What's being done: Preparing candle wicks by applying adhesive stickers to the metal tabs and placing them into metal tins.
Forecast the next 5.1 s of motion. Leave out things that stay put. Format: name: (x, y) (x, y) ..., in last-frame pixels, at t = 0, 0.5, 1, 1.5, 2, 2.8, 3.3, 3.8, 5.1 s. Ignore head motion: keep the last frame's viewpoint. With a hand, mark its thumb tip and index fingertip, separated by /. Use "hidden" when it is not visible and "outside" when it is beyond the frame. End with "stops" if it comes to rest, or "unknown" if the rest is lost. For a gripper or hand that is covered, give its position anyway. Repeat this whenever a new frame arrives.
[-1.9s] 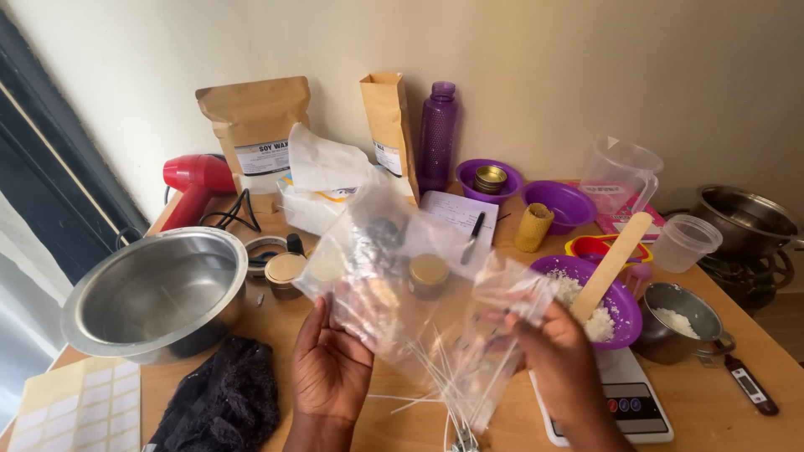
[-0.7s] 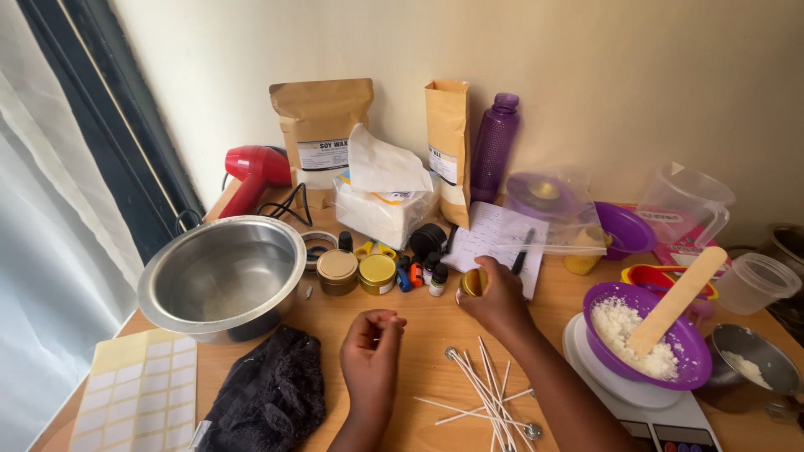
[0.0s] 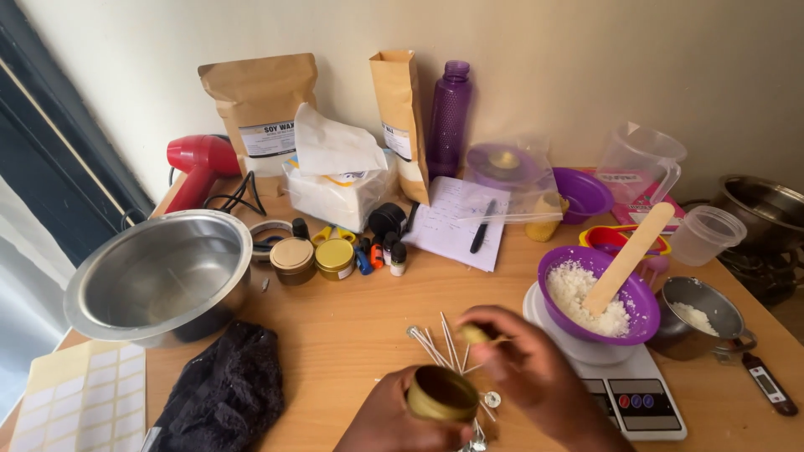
gold metal candle tin: (441, 397) (411, 416) (415, 395) (419, 396) (422, 381) (442, 387) stops
gold tin lid: (480, 333) (534, 406) (519, 387) stops
roll of white tape: (269, 239) (269, 239) (269, 239) (269, 239) (269, 239) (269, 239) (271, 239) hidden (317, 224)
bunch of candle wicks with metal tabs: (447, 358) (447, 358) (452, 370) (458, 337) (451, 340) stops
left hand: (474, 433)/(465, 411) (444, 441)/(395, 381) (442, 419)/(391, 358) (459, 427)/(392, 368) (441, 417)/(390, 368) (327, 335)/(319, 318) (261, 251)/(253, 236) (286, 223)/(278, 222) (313, 268)/(325, 259)
right hand: (476, 346)/(458, 323) (502, 418)/(541, 386) (456, 435)/(461, 434) (465, 383)/(465, 366) (459, 402)/(455, 389) (437, 414)/(445, 402) unknown

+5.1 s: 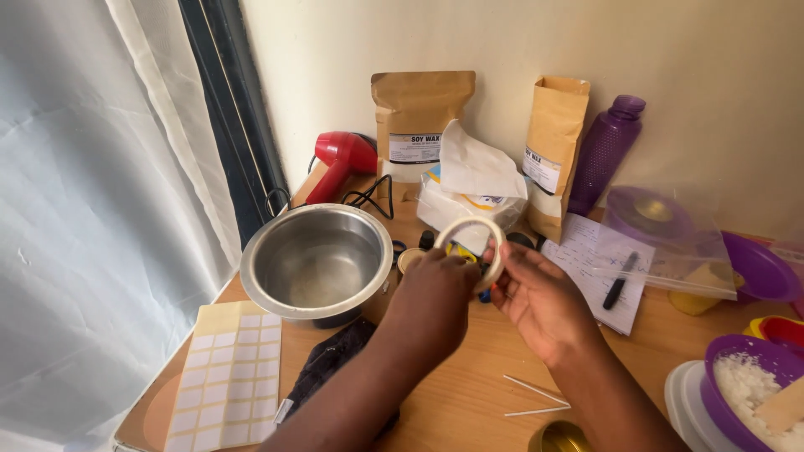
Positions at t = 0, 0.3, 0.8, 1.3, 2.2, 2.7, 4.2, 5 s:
roll of white tape: (470, 252) (521, 325) (594, 415) outside (579, 329) (586, 324) (582, 326) (570, 325)
left hand: (459, 297)/(471, 290) (547, 383)/(541, 353) outside outside (588, 370)/(590, 355) (569, 357)/(591, 357) (588, 370)/(584, 351) (553, 360)/(568, 355)
right hand: (503, 246)/(493, 241) (525, 373)/(524, 349) outside outside (593, 336)/(582, 348) (592, 368)/(588, 360) (577, 371)/(576, 355) (572, 365)/(574, 349)

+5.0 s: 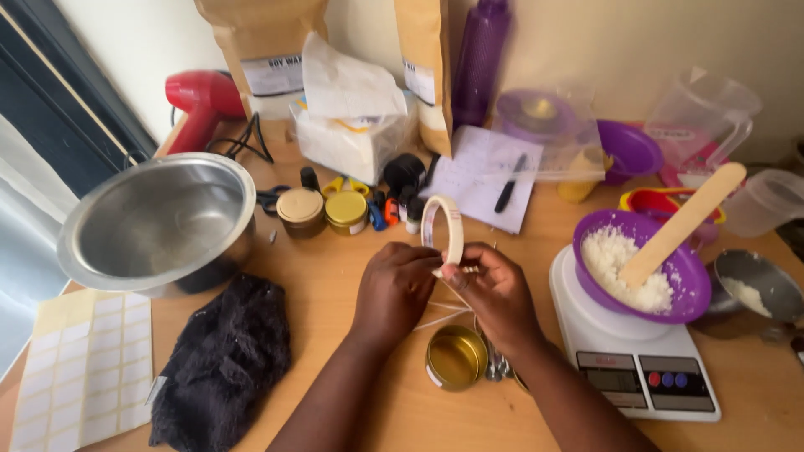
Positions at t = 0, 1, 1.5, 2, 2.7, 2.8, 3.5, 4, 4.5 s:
roll of white tape: (442, 232) (447, 239) (441, 233) (429, 234) (439, 249) (440, 251) (429, 237) (425, 245) (419, 252)
left hand: (432, 271)/(445, 262) (460, 282)/(450, 270) (449, 275)/(456, 265) (431, 264)/(449, 257) (422, 258)/(437, 247) (423, 258)/(438, 247) (459, 274)/(453, 263) (461, 277)/(457, 266) (458, 277)/(453, 272)
right hand: (444, 271)/(447, 255) (456, 264)/(447, 255) (445, 273)/(445, 261) (448, 276)/(447, 263) (446, 268)/(449, 254) (445, 268)/(448, 252) (462, 264)/(459, 246) (450, 265)/(462, 253) (457, 261)/(455, 257)

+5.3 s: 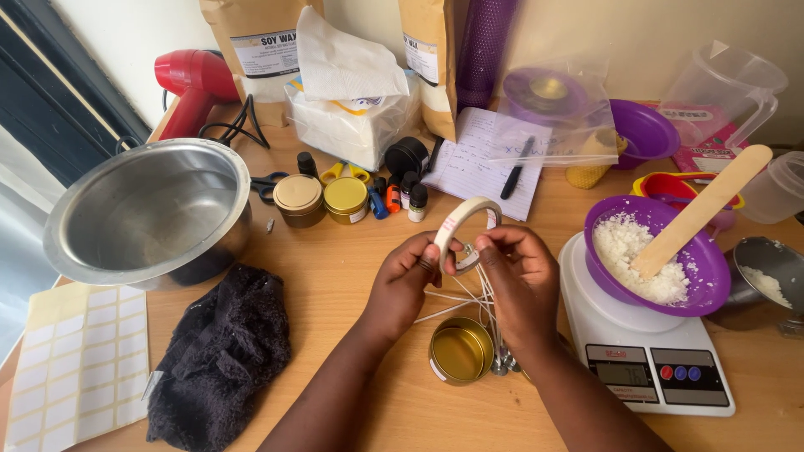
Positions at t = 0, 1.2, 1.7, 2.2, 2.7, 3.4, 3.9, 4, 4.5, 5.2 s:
roll of white tape: (467, 234) (431, 234) (444, 225) (449, 223) (444, 226) stops
left hand: (434, 245)/(458, 243) (405, 226)/(429, 222) (409, 227)/(427, 227) (430, 239)/(439, 235) (423, 259)/(433, 246) (425, 262)/(430, 248) (431, 238)/(441, 238) (432, 237)/(441, 235) (432, 233)/(440, 239) (432, 235)/(444, 230)
right hand: (481, 241)/(485, 233) (449, 270)/(448, 245) (441, 269)/(446, 251) (441, 267)/(442, 254) (439, 271)/(435, 263) (439, 270)/(436, 263) (440, 271)/(443, 259) (441, 267)/(444, 256) (435, 272)/(435, 260) (439, 269)/(438, 260)

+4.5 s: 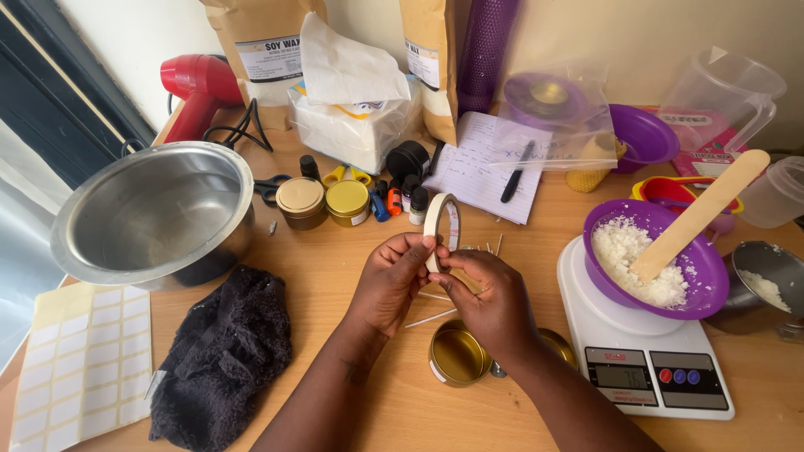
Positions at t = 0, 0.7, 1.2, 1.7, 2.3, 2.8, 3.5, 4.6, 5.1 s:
roll of white tape: (442, 232) (445, 231) (439, 232) (443, 230) (445, 229) (435, 229) (457, 272) (466, 275) (464, 278)
left hand: (433, 236)/(441, 242) (433, 238)/(444, 234) (429, 241)/(437, 242) (429, 255)/(441, 244) (430, 265)/(442, 251) (429, 252)/(442, 236) (444, 285)/(460, 283) (449, 290)/(468, 284) (444, 296)/(465, 289)
right hand: (436, 275)/(436, 264) (440, 272)/(439, 263) (436, 275)/(436, 265) (440, 271)/(437, 264) (443, 270)/(439, 269) (442, 272)/(439, 263) (481, 263)/(453, 266) (489, 265)/(459, 274) (487, 265)/(458, 277)

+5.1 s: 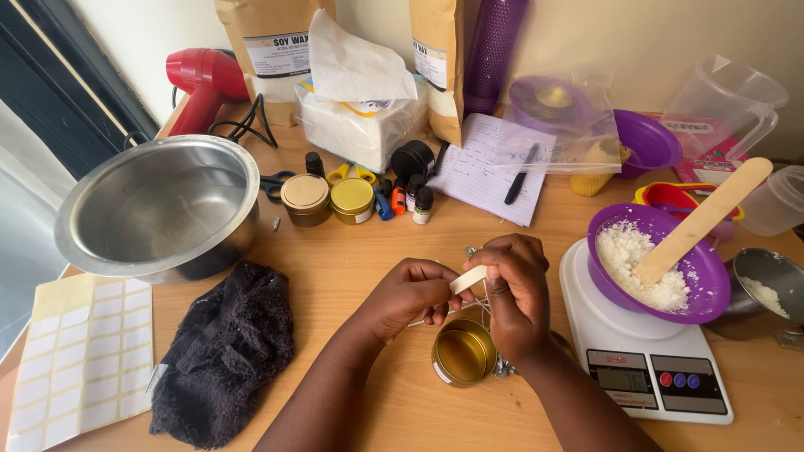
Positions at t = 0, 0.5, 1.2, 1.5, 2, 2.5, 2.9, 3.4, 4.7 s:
roll of white tape: (470, 277) (468, 279) (470, 278) (469, 278) (469, 276) (468, 278) (475, 263) (473, 238) (438, 267)
left hand: (448, 295)/(470, 289) (450, 295)/(470, 290) (450, 295)/(470, 289) (449, 295)/(470, 289) (451, 296)/(470, 290) (454, 295)/(469, 292) (461, 283)/(480, 274) (455, 262)/(457, 243) (464, 265)/(447, 263)
right hand: (495, 265)/(465, 275) (493, 265)/(463, 277) (496, 265)/(465, 279) (493, 266)/(464, 278) (495, 262)/(466, 273) (491, 263)/(464, 276) (506, 245)/(489, 238) (464, 259)/(456, 249) (469, 281)/(452, 275)

